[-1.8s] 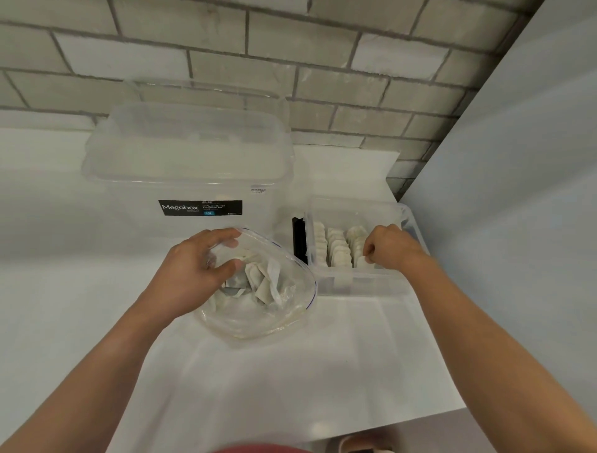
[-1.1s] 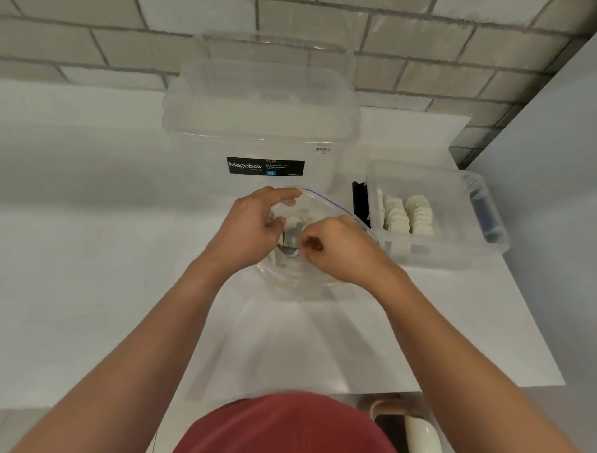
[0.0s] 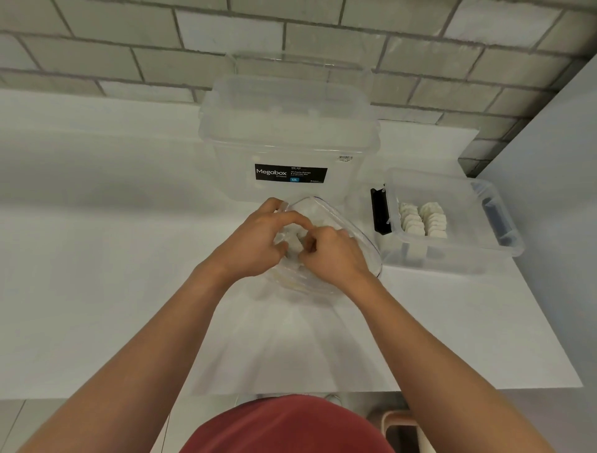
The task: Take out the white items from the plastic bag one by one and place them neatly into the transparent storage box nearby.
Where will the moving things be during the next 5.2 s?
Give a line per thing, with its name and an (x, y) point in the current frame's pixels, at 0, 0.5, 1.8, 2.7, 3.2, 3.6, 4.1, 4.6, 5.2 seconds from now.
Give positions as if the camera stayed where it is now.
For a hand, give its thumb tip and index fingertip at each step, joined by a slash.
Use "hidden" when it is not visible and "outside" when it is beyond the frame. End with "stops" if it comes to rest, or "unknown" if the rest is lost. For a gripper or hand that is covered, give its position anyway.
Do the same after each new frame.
clear plastic zip bag: (322, 247) (331, 252) (353, 247) (349, 242) (342, 244) (332, 251) (326, 248) (324, 253) (331, 257)
small white sachet: (295, 242) (327, 243) (457, 229) (442, 239) stops
small white sachet: hidden hidden hidden hidden hidden hidden (312, 242) (329, 232) (333, 236)
left hand: (281, 243)/(313, 225) (329, 258)/(328, 235) (341, 239)/(340, 208) (333, 235)/(336, 208) (310, 242)/(322, 207) (283, 246)/(310, 207) (292, 244)/(313, 209) (323, 248)/(319, 243) (325, 253)/(322, 247)
right hand: (304, 253)/(306, 256) (341, 230)/(328, 231) (466, 223)/(459, 224) (445, 238)/(440, 240) (366, 231)/(361, 228) (298, 257)/(305, 256) (320, 248)/(319, 249) (331, 243)/(329, 236) (347, 227)/(341, 223)

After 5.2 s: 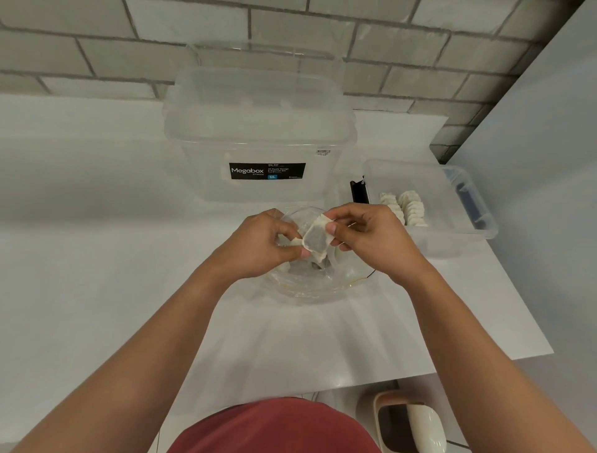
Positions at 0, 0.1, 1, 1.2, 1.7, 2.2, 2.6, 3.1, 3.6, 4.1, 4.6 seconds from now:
clear plastic zip bag: (317, 256) (317, 257) (309, 255) (312, 254) (328, 246) (331, 241) (329, 242) (325, 243) (332, 251) (337, 259) (336, 246)
small white sachet: (317, 234) (318, 235) (308, 242) (312, 237) (443, 171) (425, 226) stops
small white sachet: (296, 243) (297, 243) (293, 244) (299, 245) (316, 236) (323, 228) (321, 228) (320, 225) (323, 224) (329, 229) (452, 187)
left hand: (311, 252)/(307, 246) (311, 255)/(307, 248) (311, 253)/(306, 247) (306, 253)/(304, 246) (316, 239)/(312, 238) (323, 229)/(318, 229) (321, 229)/(314, 229) (324, 226)/(319, 222) (330, 245)/(326, 227) (334, 253)/(331, 234) (320, 233)/(322, 213)
right hand: (330, 224)/(324, 220) (332, 223)/(328, 221) (299, 253)/(303, 238) (314, 236)/(315, 235) (452, 164)/(447, 167) (436, 225)/(429, 232) (433, 225)/(430, 233) (328, 237)/(323, 215) (337, 225)/(334, 217) (334, 216)/(328, 217) (460, 177)/(453, 180)

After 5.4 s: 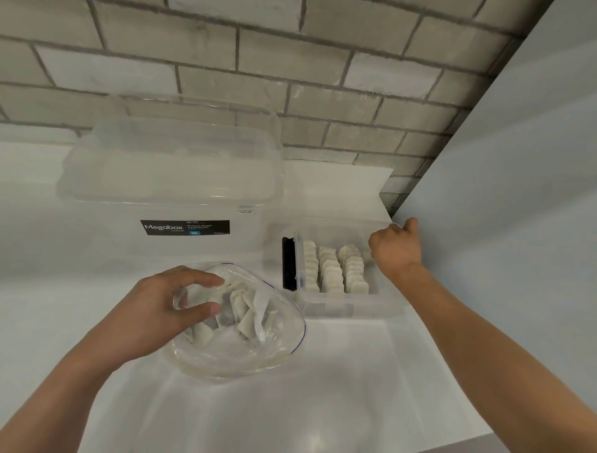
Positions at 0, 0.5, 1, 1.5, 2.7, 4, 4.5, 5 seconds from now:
clear plastic zip bag: (237, 321) (239, 316) (232, 328) (228, 331) (234, 327) (240, 320) stops
small white sachet: hidden hidden hidden hidden (383, 245) (370, 256) (370, 260) (371, 264)
left hand: (219, 307)/(223, 286) (204, 298)/(222, 275) (185, 326)/(219, 281) (194, 321)/(216, 277) (223, 306)/(224, 286) (231, 299)/(234, 280) stops
right hand: (404, 264)/(393, 260) (349, 236)/(353, 233) (228, 322)/(220, 332) (211, 329)/(209, 336) (394, 238)/(388, 236) (389, 246)/(385, 238) (378, 284)/(375, 275) (382, 276)/(376, 273)

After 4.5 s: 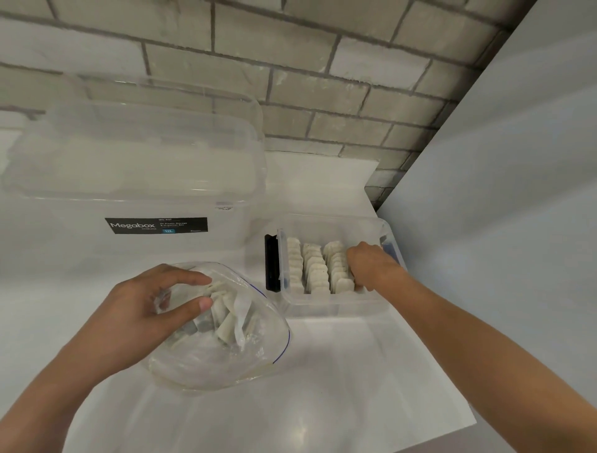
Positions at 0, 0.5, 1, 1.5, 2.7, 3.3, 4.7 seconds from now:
clear plastic zip bag: (217, 326) (218, 324) (216, 321) (216, 322) (197, 335) (196, 362) (254, 365)
small white sachet: (356, 257) (356, 262) (357, 266) (355, 257) (318, 298) (318, 298) hidden
small white sachet: hidden hidden hidden hidden hidden (191, 329) (360, 267)
left hand: (208, 304)/(212, 284) (207, 303)/(212, 283) (206, 298)/(209, 279) (205, 296)/(209, 280) (160, 316)/(189, 274) (190, 349)/(188, 340) (237, 346)/(236, 310)
right hand: (363, 282)/(360, 272) (367, 273)/(361, 270) (369, 251)/(361, 250) (375, 240)/(368, 235) (209, 312)/(199, 317) (189, 339)/(196, 321) (381, 251)/(368, 254)

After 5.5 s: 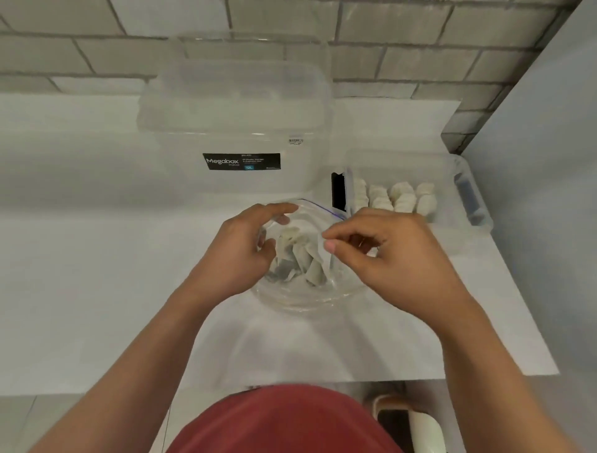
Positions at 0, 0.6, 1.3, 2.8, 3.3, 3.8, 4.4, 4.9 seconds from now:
clear plastic zip bag: (308, 257) (297, 263) (288, 264) (299, 270) (311, 269) (304, 261) stops
small white sachet: hidden hidden (293, 230) (317, 230) (329, 237) (434, 204) (427, 210) (427, 209)
left hand: (270, 242)/(295, 209) (260, 252)/(283, 216) (291, 265)/(290, 228) (301, 256)/(303, 246) (315, 255)/(314, 237) (305, 230)/(300, 208) (277, 230)/(291, 208) (263, 233)/(291, 205)
right hand: (329, 244)/(322, 241) (282, 257)/(285, 260) (316, 231)/(311, 230) (317, 245)/(316, 238) (345, 230)/(342, 229) (449, 194)/(443, 201) (447, 193)/(445, 194) (315, 226)/(310, 221)

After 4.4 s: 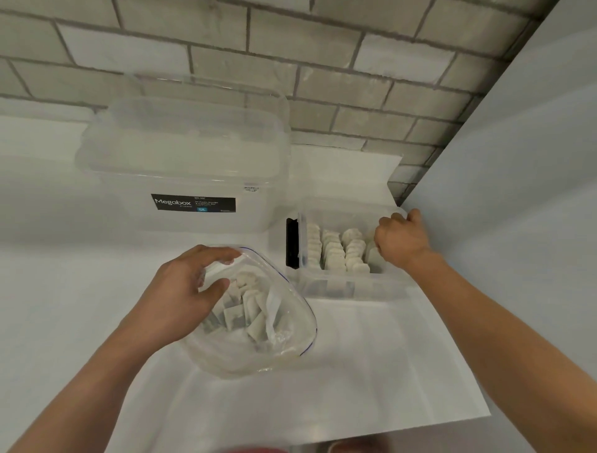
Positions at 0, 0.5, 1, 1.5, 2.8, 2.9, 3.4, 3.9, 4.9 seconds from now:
small white sachet: hidden hidden hidden hidden (367, 221) (375, 240) (374, 258) (368, 261) (348, 272)
left hand: (226, 283)/(241, 261) (210, 286)/(241, 258) (216, 293)/(246, 264) (214, 295)/(245, 266) (222, 280)/(247, 250) (223, 279)/(249, 250) (221, 275)/(246, 247) (206, 281)/(235, 251) (201, 289)/(229, 256)
right hand: (392, 242)/(390, 241) (263, 285)/(259, 280) (230, 319)/(240, 323) (253, 311)/(247, 319) (390, 212)/(380, 213) (392, 227)/(383, 232) (392, 249)/(390, 253) (282, 263)/(277, 258) (243, 306)/(229, 297)

